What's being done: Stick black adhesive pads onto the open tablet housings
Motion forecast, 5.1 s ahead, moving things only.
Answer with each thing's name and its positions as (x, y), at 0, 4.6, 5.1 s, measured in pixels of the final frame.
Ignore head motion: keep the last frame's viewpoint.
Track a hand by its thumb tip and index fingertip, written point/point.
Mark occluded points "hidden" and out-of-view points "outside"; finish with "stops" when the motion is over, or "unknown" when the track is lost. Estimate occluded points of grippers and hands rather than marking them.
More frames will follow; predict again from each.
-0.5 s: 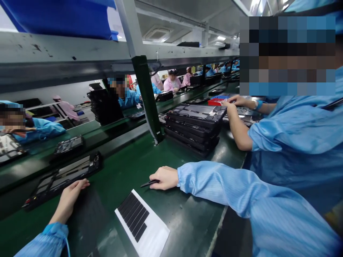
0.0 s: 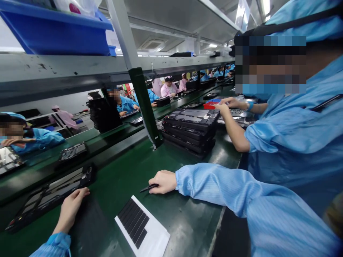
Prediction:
black tweezers: (150, 188) hidden (157, 188)
left hand: (86, 187)/(89, 190) (95, 187)/(97, 189) (94, 184)/(94, 189)

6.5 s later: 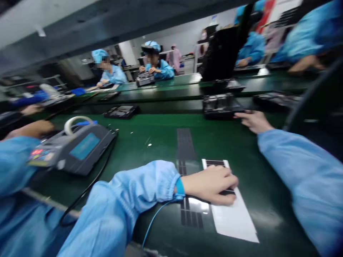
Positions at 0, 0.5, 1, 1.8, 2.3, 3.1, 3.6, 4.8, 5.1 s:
black tweezers: (244, 112) (241, 117) (246, 136) (261, 195) (319, 171) (316, 197) (270, 170) (221, 143) (278, 162)
open black tablet housing: (222, 106) (220, 110) (239, 131) (299, 199) stops
left hand: (237, 201)/(232, 190) (236, 197)/(231, 188) (231, 196)/(233, 187) (232, 197)/(239, 190) (242, 190)/(244, 183) (242, 187)/(255, 190) (213, 172)/(210, 169) unknown

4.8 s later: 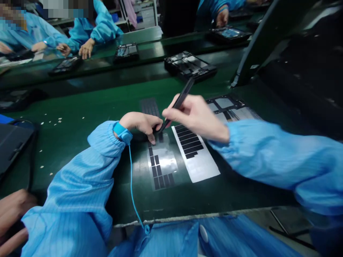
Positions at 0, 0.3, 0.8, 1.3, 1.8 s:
black tweezers: (177, 104) (228, 112) (221, 110) (222, 109) (224, 108)
right hand: (166, 114)/(169, 117) (218, 113)/(223, 120) (213, 111)/(217, 118) (214, 111)/(218, 117) (215, 109)/(217, 114)

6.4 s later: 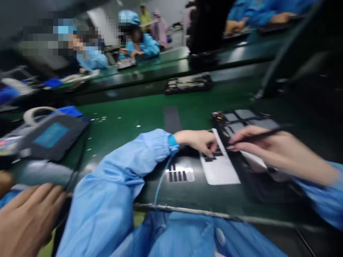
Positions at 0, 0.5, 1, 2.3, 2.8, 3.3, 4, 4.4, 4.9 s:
black tweezers: (257, 136) (237, 147) (260, 134) (291, 113) (197, 156) (197, 155) (237, 119) stops
left hand: (214, 158)/(212, 156) (214, 157)/(213, 153) (216, 158)/(215, 152) (228, 147)/(232, 151) (180, 162)/(188, 141) (184, 161)/(191, 142) (223, 148)/(221, 149) (226, 152)/(224, 154) (226, 155)/(227, 160)
right hand: (234, 149)/(235, 145) (226, 156)/(225, 154) (235, 141)/(242, 142) (255, 116)/(258, 117) (186, 164)/(189, 164) (187, 163)/(190, 164) (229, 120)/(235, 128) (231, 119)/(232, 126) (231, 120)/(232, 125)

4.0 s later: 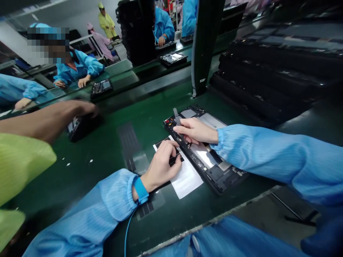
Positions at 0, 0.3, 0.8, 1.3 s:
left hand: (177, 156)/(174, 160) (180, 160)/(177, 165) (181, 162)/(182, 168) (185, 168)/(188, 170)

